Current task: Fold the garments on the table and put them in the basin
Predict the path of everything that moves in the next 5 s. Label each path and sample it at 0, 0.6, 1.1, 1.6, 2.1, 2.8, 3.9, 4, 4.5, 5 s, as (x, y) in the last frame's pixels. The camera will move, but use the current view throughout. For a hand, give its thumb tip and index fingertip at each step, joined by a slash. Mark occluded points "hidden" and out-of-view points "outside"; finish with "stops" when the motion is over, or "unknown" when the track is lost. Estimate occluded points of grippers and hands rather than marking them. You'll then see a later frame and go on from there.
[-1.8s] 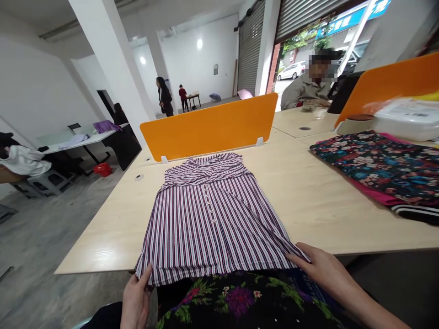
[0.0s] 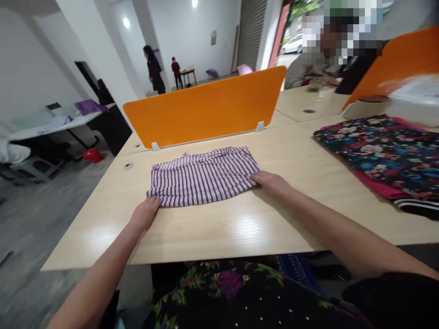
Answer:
striped top: (203, 178) (215, 209) (210, 217) (212, 214) (212, 213) (213, 214) (207, 206) stops
left hand: (153, 207)/(162, 203) (174, 222)/(181, 223) (175, 184)/(175, 186) (176, 178)/(178, 178) (194, 189)/(199, 186) (158, 185)/(158, 177) (211, 192)/(212, 180) (213, 194)/(213, 182) unknown
right hand: (261, 184)/(249, 182) (251, 195)/(240, 192) (222, 170)/(218, 171) (220, 171)/(219, 171) (220, 166)/(217, 165) (248, 165)/(243, 160) (231, 165)/(229, 164) (232, 164)/(229, 164) (233, 159)/(230, 160) (239, 155)/(239, 153)

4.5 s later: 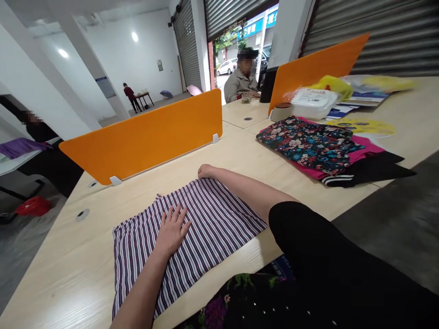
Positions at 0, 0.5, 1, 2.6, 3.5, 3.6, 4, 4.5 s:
striped top: (188, 236) (188, 236) (193, 232) (161, 248) (156, 265) (155, 270) (157, 269) (151, 287)
right hand: (200, 177)/(198, 179) (204, 172)/(204, 170) (205, 195)/(200, 184) (167, 189)/(168, 187) (177, 245)/(173, 234) (173, 233)/(169, 224) (159, 250)/(150, 236) (172, 258)/(173, 250)

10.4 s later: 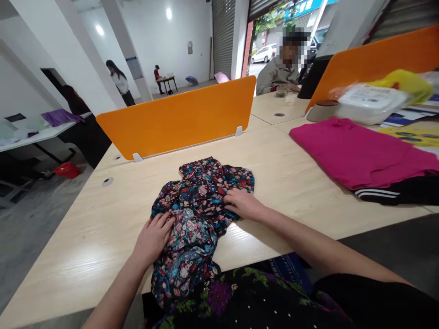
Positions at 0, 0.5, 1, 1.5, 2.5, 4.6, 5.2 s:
dark floral blouse: (195, 218) (204, 218) (186, 220) (180, 225) (189, 238) (183, 184) (182, 188)
left hand: (166, 227)/(173, 216) (190, 232)/(191, 220) unknown
right hand: (226, 208)/(227, 208) (218, 198)/(213, 190) (223, 184)/(223, 181) (227, 240)/(230, 246) (248, 188)/(249, 185) (219, 181)/(218, 173) (203, 215)/(193, 212)

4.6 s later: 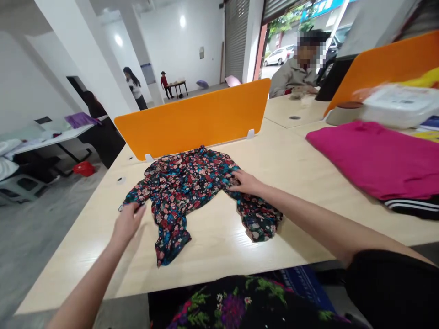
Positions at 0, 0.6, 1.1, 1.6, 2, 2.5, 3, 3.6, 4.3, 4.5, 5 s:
dark floral blouse: (192, 186) (192, 189) (196, 188) (202, 202) (193, 222) (197, 217) (201, 218) (201, 222) (203, 222) (202, 220) (202, 215)
left hand: (145, 206)/(141, 207) (206, 255)/(210, 258) (167, 197)/(165, 197) (161, 198)/(164, 194) (123, 226)/(116, 224) (177, 279)/(173, 251) (174, 277)/(172, 252) (154, 277)/(156, 254) (135, 195)/(139, 193) (159, 181)/(157, 179) (175, 170)/(170, 165)
right hand: (229, 184)/(228, 176) (212, 218)/(202, 214) (224, 214)/(225, 211) (247, 232)/(232, 219) (244, 226)/(245, 233) (253, 200)/(250, 188) (283, 278)/(266, 281) (256, 249)/(246, 223) (252, 163)/(251, 162) (228, 163)/(227, 159) (203, 161)/(205, 155)

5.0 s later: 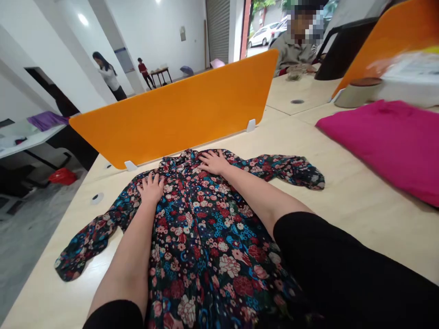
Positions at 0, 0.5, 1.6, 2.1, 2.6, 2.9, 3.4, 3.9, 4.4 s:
dark floral blouse: (202, 233) (201, 244) (202, 237) (204, 247) (199, 236) (201, 236) (202, 236) (200, 236) (200, 239)
left hand: (162, 179)/(157, 172) (143, 255)/(142, 233) (201, 217)/(197, 200) (202, 218)/(196, 200) (186, 211)/(184, 205) (173, 188)/(167, 194) (163, 204)/(160, 205) (164, 197)/(162, 202) (156, 197)/(151, 198)
right hand: (197, 164)/(198, 156) (235, 209)/(231, 188) (301, 157)/(305, 160) (243, 130)/(230, 126) (228, 173)/(222, 173) (228, 172)/(223, 172) (231, 170)/(224, 170) (229, 170)/(222, 165) (229, 169)/(227, 157)

